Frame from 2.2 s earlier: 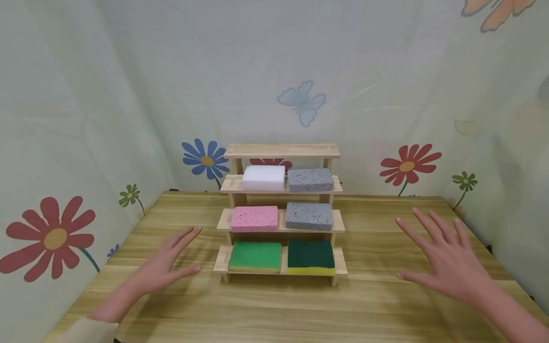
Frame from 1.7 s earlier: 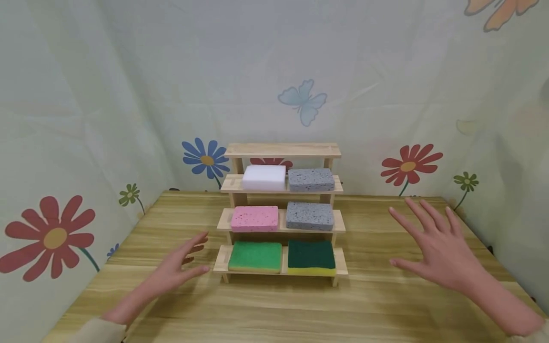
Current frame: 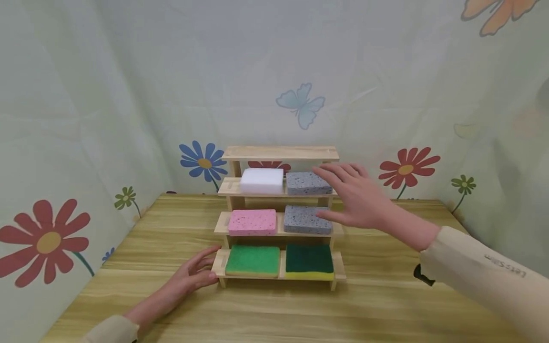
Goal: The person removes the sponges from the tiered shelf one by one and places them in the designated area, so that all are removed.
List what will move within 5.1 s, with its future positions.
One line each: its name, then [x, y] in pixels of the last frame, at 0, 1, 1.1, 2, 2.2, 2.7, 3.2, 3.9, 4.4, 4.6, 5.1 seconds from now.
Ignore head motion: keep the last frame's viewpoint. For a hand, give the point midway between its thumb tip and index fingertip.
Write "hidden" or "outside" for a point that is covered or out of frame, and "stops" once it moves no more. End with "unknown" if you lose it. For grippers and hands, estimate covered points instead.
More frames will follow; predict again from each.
white sponge: [262, 180] [262, 180] [262, 180] [252, 183] [253, 182] [253, 177] [267, 170] [305, 171] [338, 192] [351, 194] [370, 190]
right hand: [309, 192] [269, 179] [267, 179] [250, 183] [251, 183] [253, 177] [267, 172] [308, 178] [343, 198] [355, 200] [375, 193]

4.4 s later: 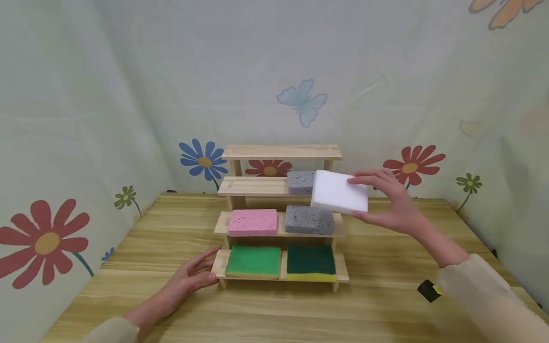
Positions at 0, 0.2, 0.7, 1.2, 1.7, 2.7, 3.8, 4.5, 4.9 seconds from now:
white sponge: [340, 192] [353, 195] [373, 190] [373, 193] [368, 206] [363, 225] stops
right hand: [345, 199] [357, 201] [377, 193] [375, 196] [368, 207] [364, 223] [366, 218] [363, 200] [356, 191]

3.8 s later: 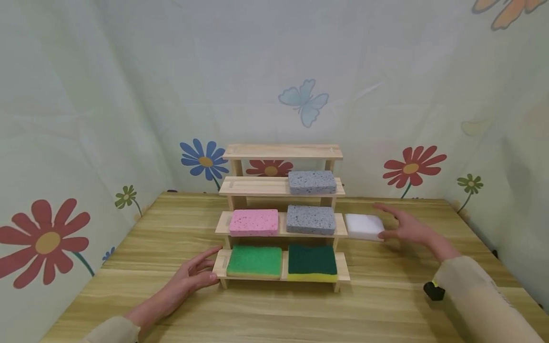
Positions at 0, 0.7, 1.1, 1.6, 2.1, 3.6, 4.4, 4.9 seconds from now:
gray speckled sponge: [311, 182] [311, 182] [311, 182] [311, 182] [311, 182] [311, 184] [323, 189] [341, 192]
right hand: [367, 219] [365, 200] [357, 191] [340, 183] [324, 178] [314, 183] [327, 186] [343, 192]

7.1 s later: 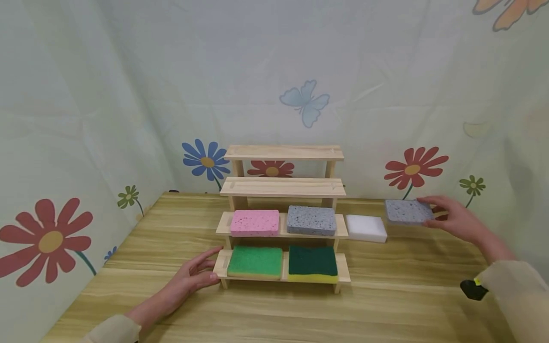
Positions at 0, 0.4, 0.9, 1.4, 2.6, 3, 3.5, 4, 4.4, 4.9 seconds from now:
gray speckled sponge: [409, 212] [410, 218] [410, 227] [409, 232] stops
right hand: [410, 210] [411, 216] [410, 224] [407, 231] [408, 230] [407, 225] [405, 217] [394, 212] [376, 209] [352, 206]

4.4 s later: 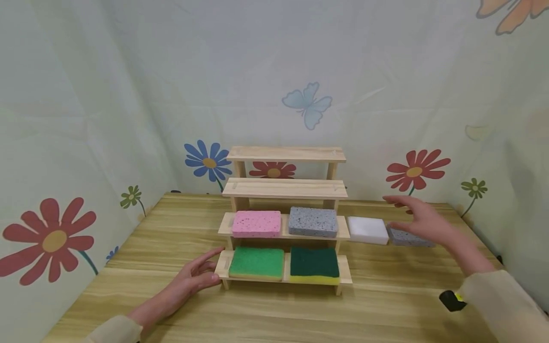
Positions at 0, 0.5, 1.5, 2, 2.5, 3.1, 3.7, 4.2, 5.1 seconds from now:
pink sponge: [256, 223] [256, 223] [256, 223] [256, 223] [257, 223] [257, 222] [262, 218] [281, 217] [339, 229]
right hand: [377, 211] [354, 207] [284, 214] [266, 219] [262, 223] [264, 222] [269, 216] [288, 215] [343, 231]

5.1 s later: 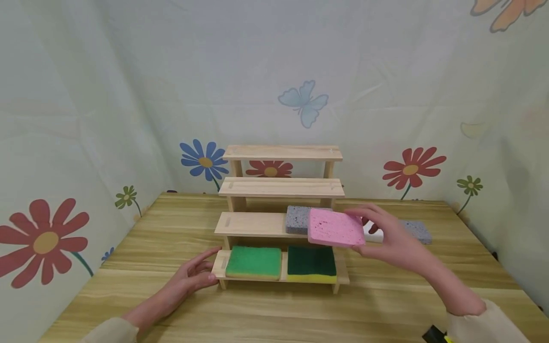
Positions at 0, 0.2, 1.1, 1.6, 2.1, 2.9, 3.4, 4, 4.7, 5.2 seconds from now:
pink sponge: [336, 228] [350, 233] [376, 251] [375, 261] [375, 266] stops
right hand: [340, 229] [354, 234] [380, 251] [376, 258] [375, 264] [372, 265] [371, 264] [372, 264] [375, 261] [373, 252]

